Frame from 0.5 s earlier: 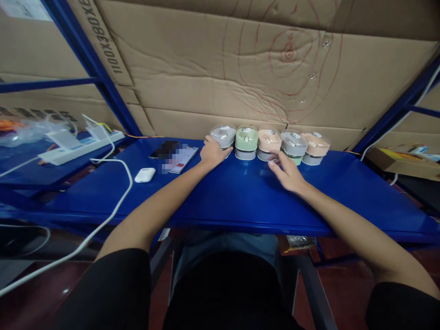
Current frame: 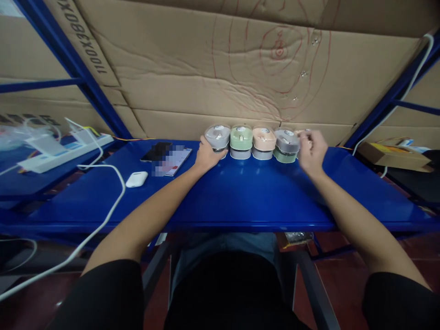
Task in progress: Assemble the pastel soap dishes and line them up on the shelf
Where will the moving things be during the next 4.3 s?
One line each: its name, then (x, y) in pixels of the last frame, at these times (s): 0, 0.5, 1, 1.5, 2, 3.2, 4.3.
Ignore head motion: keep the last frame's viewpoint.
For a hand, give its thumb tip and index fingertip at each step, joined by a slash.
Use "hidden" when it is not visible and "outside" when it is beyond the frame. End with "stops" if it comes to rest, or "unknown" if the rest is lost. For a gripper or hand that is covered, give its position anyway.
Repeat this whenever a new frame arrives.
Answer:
peach slotted soap dish tray: (302, 137) (302, 137) (310, 141) (311, 133) (314, 117) (255, 177) (254, 179)
clear soap dish lid: (303, 133) (303, 133) (311, 136) (312, 128) (315, 112) (254, 168) (230, 163)
left hand: (226, 152)/(210, 139) (228, 153)/(207, 136) (226, 152)/(204, 133) (224, 148)/(199, 128) (229, 143)/(211, 119) (250, 183)/(255, 157) (234, 172)/(230, 159)
right hand: (302, 135)/(298, 138) (309, 140)/(317, 142) (300, 148)/(321, 136) unknown

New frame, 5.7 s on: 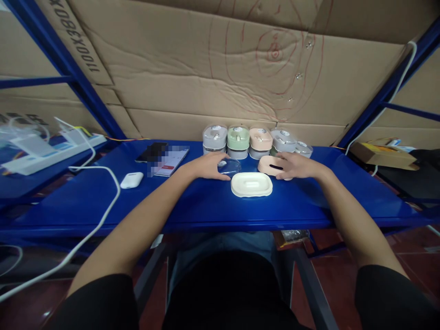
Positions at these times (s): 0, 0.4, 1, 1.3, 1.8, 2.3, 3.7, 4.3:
peach slotted soap dish tray: (272, 166) (271, 167) (273, 166) (267, 163) (251, 180) (251, 184) (250, 182) (247, 180)
clear soap dish lid: (228, 166) (227, 166) (246, 170) (234, 147) (239, 151) (246, 162) (251, 173) (247, 173)
left hand: (229, 179)/(231, 161) (228, 181)/(230, 158) (248, 185)/(254, 162) (238, 159)/(235, 134) (243, 165)/(242, 140) (249, 174)/(249, 149) (253, 185)/(256, 165) (251, 189)/(254, 168)
right hand: (274, 178)/(271, 159) (272, 180)/(267, 156) (271, 176)/(271, 157) (266, 177)/(262, 152) (256, 195)/(248, 162) (256, 201)/(246, 165) (262, 198)/(261, 180) (260, 192)/(262, 180)

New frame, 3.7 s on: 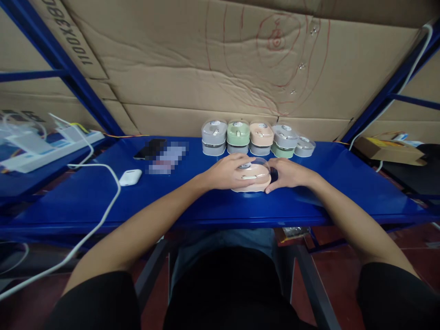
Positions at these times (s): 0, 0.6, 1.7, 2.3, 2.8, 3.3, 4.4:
peach slotted soap dish tray: (251, 179) (248, 176) (244, 172) (244, 172) (244, 172) (240, 170) (233, 169)
clear soap dish lid: (252, 170) (248, 170) (244, 165) (244, 166) (244, 165) (240, 163) (234, 162)
gray slotted soap dish tray: (305, 148) (305, 148) (305, 148) (304, 148) (308, 150) (309, 150) (315, 158)
clear soap dish lid: (305, 142) (305, 142) (305, 142) (304, 143) (309, 145) (309, 145) (313, 151)
left hand: (253, 182)/(257, 161) (251, 186)/(255, 164) (250, 180)/(246, 157) (245, 183)/(247, 157) (248, 182)/(247, 159) (241, 181)/(239, 159) (238, 178)/(235, 155)
right hand: (262, 194)/(262, 177) (261, 189)/(262, 177) (311, 133)/(313, 132) (297, 145)/(305, 140) (300, 147)/(314, 142) (297, 147)/(310, 142) (304, 157)/(314, 150)

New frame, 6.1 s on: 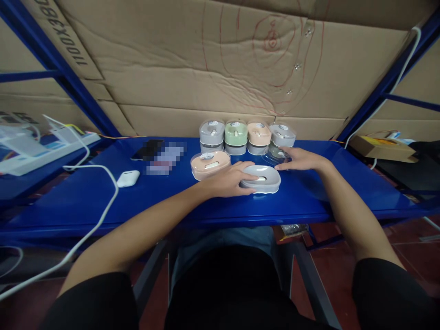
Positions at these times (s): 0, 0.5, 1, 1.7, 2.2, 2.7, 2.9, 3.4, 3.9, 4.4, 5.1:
gray slotted soap dish tray: (261, 180) (259, 176) (243, 140) (252, 147) (261, 179) stops
clear soap dish lid: (277, 154) (277, 160) (276, 161) (277, 162) (277, 161) (276, 160) (277, 157) (263, 167) (259, 172) stops
left hand: (253, 191)/(260, 179) (253, 185)/(256, 179) (241, 154)/(239, 148) (248, 164)/(246, 156) (255, 194)/(255, 184) (254, 197)/(256, 175) (254, 197)/(253, 160) (255, 197)/(249, 152) (255, 196)/(251, 158) (255, 195)/(252, 160) (253, 196)/(256, 160)

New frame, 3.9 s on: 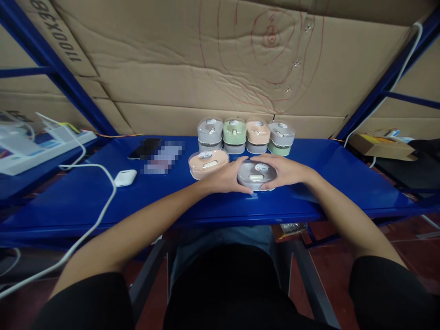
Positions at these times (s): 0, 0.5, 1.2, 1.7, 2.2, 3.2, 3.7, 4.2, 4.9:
gray slotted soap dish tray: (256, 176) (256, 176) (258, 178) (255, 162) (215, 144) (210, 148) (206, 152) stops
clear soap dish lid: (258, 171) (257, 170) (259, 171) (255, 154) (216, 137) (210, 142) (206, 145) stops
gray slotted soap dish tray: (281, 135) (281, 135) (281, 135) (281, 135) (281, 135) (282, 135) (296, 113) (260, 177) (260, 182)
clear soap dish lid: (282, 128) (282, 128) (282, 128) (282, 128) (282, 128) (282, 129) (300, 105) (259, 171) (274, 160)
left hand: (253, 195)/(250, 157) (254, 194)/(251, 158) (252, 195)/(255, 159) (249, 179)/(249, 143) (219, 161)/(210, 130) unknown
right hand: (261, 191)/(246, 160) (261, 190)/(247, 160) (267, 195)/(248, 160) (271, 155)/(262, 147) (276, 142)/(296, 123) (276, 142)/(292, 127) (297, 127)/(308, 108) (280, 187)/(257, 159) (277, 173)/(266, 155)

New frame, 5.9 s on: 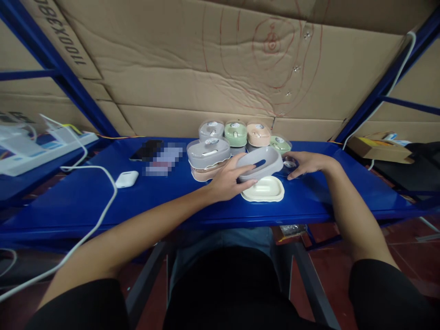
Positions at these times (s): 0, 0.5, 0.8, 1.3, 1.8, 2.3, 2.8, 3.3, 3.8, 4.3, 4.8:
gray slotted soap dish tray: (259, 164) (253, 164) (255, 165) (264, 184) stops
clear soap dish lid: (288, 165) (285, 165) (285, 165) (284, 164) (284, 165) (284, 165) (284, 165) (284, 166) (284, 165) (281, 158) (269, 169)
cream soap dish base: (263, 190) (263, 190) (263, 190) (263, 190) (265, 196) (264, 201) (263, 202) (264, 197) stops
left hand: (255, 182)/(256, 168) (253, 177)/(250, 167) (254, 179)/(252, 169) (257, 201)/(264, 184) (258, 202)/(260, 171) (254, 205)/(260, 174) (254, 205)/(263, 174) (256, 200)/(261, 173) (255, 199)/(259, 173) (252, 200)/(261, 177) (253, 200)/(260, 176)
right hand: (287, 179)/(278, 161) (286, 180)/(277, 160) (285, 180)/(277, 160) (285, 179)/(277, 160) (284, 179)/(277, 160) (284, 180)/(277, 160) (284, 180)/(277, 160) (284, 180)/(276, 161) (284, 180)/(277, 161) (280, 175)/(275, 152) (275, 187)/(260, 160)

